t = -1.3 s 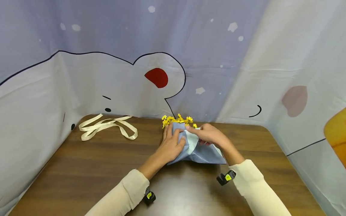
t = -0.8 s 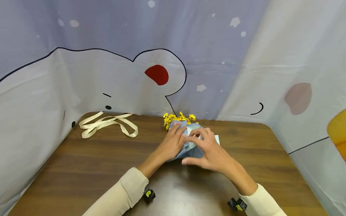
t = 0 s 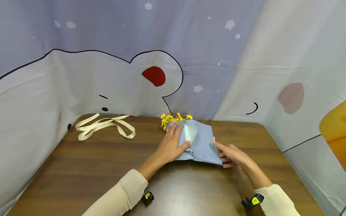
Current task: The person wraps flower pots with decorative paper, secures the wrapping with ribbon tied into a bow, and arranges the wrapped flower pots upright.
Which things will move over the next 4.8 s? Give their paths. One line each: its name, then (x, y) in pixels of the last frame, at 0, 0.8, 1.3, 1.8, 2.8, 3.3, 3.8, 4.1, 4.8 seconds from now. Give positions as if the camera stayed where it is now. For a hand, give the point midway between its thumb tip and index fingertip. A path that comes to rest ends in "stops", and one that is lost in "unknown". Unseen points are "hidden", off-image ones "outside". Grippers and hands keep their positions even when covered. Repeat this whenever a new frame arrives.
light blue wrapping paper: (195, 142) (195, 141) (192, 139) (190, 138) (188, 139) (188, 139) (182, 138) stops
left hand: (186, 133) (187, 138) (187, 139) (191, 140) (186, 138) (185, 139) (182, 135) (176, 126) (178, 130)
right hand: (214, 147) (211, 143) (208, 137) (197, 138) (191, 146) (192, 144) (186, 137) (189, 136) (184, 139)

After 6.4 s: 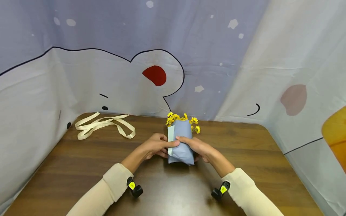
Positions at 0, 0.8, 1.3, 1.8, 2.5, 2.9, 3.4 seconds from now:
light blue wrapping paper: (181, 142) (176, 141) (174, 142) stops
cream ribbon: (104, 124) (104, 124) (104, 124) (116, 122) (115, 124) (115, 123) (120, 121)
left hand: (175, 143) (169, 143) (167, 143) (116, 119) (116, 123) (118, 117) (129, 100)

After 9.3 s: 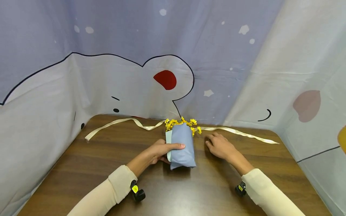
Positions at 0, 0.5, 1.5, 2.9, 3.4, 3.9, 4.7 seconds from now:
light blue wrapping paper: (181, 146) (181, 145) (187, 140) (187, 140) (188, 141) (189, 141) (186, 140)
yellow flowers: (183, 123) (184, 122) (190, 119) stops
cream ribbon: (162, 123) (162, 123) (170, 128) (168, 129) (169, 131) (172, 134) (169, 140)
left hand: (181, 147) (180, 146) (186, 141) (183, 138) (159, 134) (172, 138) (161, 135)
right hand: (206, 137) (197, 135) (199, 144) (187, 145) (186, 146) (187, 146) (183, 145)

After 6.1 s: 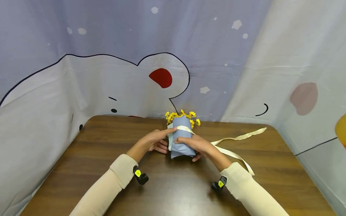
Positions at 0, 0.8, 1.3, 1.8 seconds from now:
right hand: (179, 141) (178, 141) (212, 120) (214, 129)

